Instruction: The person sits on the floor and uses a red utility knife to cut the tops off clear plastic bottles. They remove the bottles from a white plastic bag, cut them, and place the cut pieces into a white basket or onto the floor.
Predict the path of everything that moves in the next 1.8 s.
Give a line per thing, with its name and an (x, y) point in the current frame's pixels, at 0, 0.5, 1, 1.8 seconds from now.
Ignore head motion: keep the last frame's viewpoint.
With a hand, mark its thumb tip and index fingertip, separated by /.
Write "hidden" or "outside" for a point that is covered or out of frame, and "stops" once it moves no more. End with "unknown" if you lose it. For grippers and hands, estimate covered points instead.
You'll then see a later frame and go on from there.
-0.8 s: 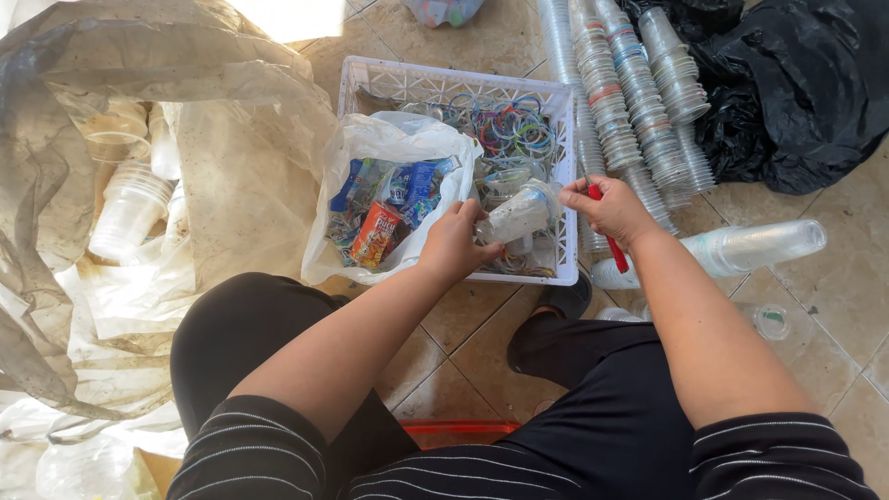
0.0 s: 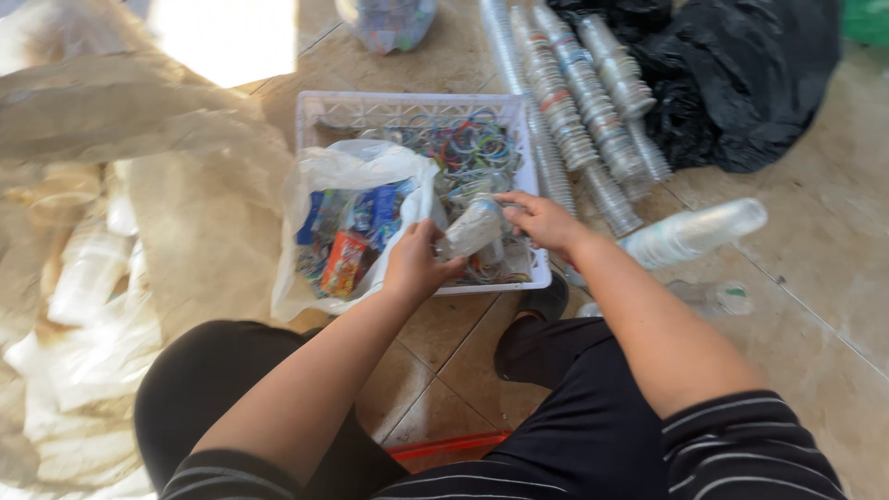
clear plastic cup: (472, 228) (441, 215) (383, 267) (346, 276)
left hand: (460, 263)/(437, 239) (438, 242)/(399, 218) (354, 230)/(350, 219) (338, 228)/(331, 230)
right hand: (507, 212)/(498, 199) (468, 191)/(450, 178) (400, 233)/(379, 222) (374, 247)/(355, 227)

